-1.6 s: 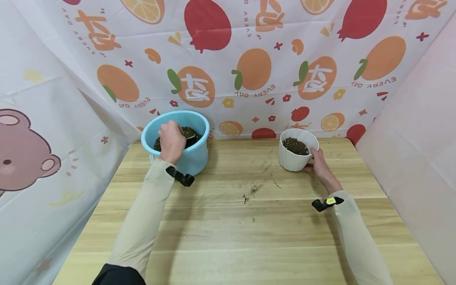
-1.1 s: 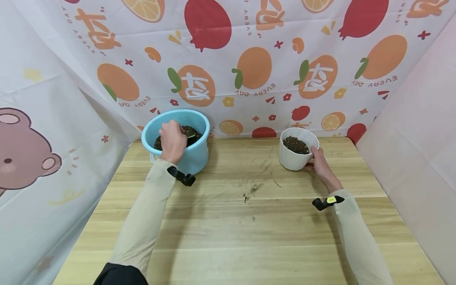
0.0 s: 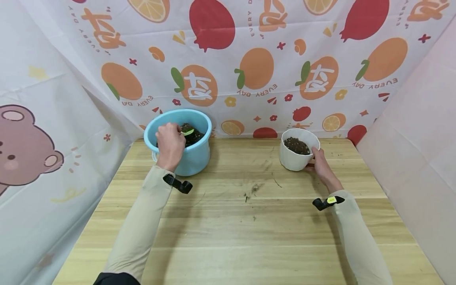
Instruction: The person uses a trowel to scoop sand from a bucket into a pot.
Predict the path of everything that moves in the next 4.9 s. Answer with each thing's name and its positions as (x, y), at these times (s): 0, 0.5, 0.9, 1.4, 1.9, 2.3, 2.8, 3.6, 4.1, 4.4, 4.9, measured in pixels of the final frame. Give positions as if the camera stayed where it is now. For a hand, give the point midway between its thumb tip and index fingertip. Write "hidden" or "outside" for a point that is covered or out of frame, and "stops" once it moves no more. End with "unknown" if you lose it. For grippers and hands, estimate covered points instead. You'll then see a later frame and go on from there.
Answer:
small green trowel: (187, 131) (186, 129) (189, 126) (198, 123) (214, 122) (226, 122) (238, 126) (259, 127) (269, 130) (275, 132) (283, 134)
left hand: (161, 133) (166, 132) (170, 127) (179, 127) (198, 127) (210, 127) (222, 130) (243, 133) (253, 135) (259, 136) (266, 138)

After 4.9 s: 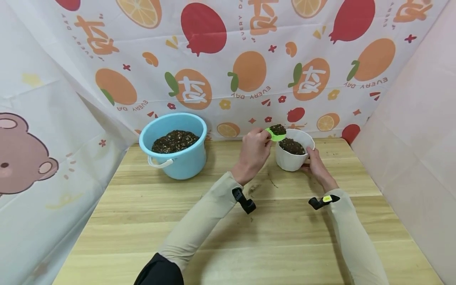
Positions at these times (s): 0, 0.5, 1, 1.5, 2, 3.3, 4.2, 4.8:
small green trowel: (276, 135) (280, 136) (283, 139) (286, 141) (286, 142) (288, 138) stops
left hand: (260, 139) (264, 139) (266, 140) (268, 142) (269, 144) (272, 139) (271, 139) (271, 143)

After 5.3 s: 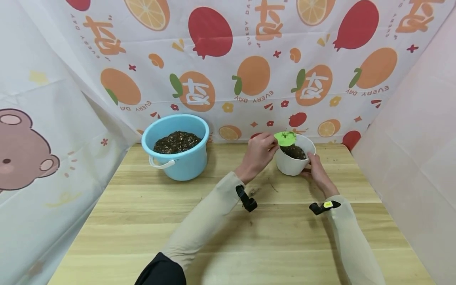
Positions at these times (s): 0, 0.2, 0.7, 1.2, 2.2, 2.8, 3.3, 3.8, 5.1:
small green trowel: (285, 139) (280, 138) (248, 133) (211, 129) (179, 128) (171, 133) (171, 139) (173, 142) (178, 147)
left hand: (267, 146) (261, 145) (229, 142) (191, 139) (160, 137) (150, 137) (150, 138) (152, 140) (159, 145)

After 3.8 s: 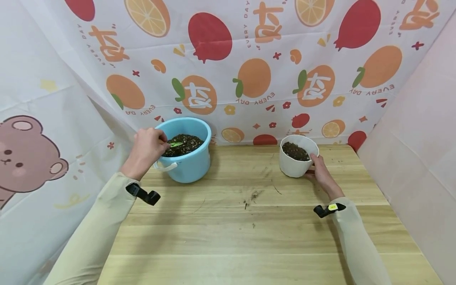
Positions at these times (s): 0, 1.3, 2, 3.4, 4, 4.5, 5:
small green trowel: (175, 145) (180, 150) (184, 148) (190, 146) (187, 144) stops

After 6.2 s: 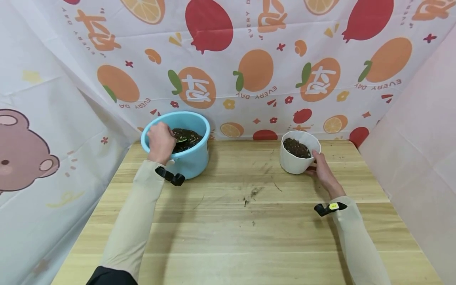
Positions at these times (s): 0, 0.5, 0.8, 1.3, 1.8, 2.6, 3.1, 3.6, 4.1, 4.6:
small green trowel: (180, 140) (180, 140) (179, 138) (177, 134) (176, 133) (179, 127) (191, 124) (202, 125) (214, 125) (230, 126)
left hand: (155, 138) (152, 140) (149, 139) (154, 136) (155, 138) (158, 133) (170, 130) (182, 132) (194, 132) (211, 133)

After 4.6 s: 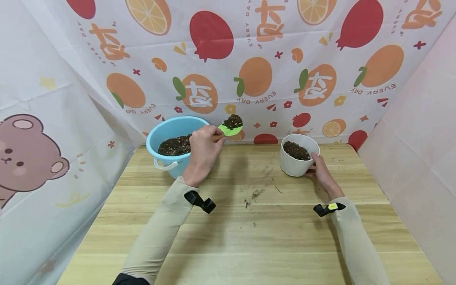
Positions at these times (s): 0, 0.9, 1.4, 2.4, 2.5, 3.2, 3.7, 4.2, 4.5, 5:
small green trowel: (231, 128) (259, 135) (268, 138) (283, 141) (284, 142) (291, 144) (295, 145) (297, 148) (299, 149) (301, 151)
left hand: (213, 135) (239, 141) (249, 143) (264, 144) (265, 145) (271, 147) (274, 147) (277, 149) (280, 151) (283, 150)

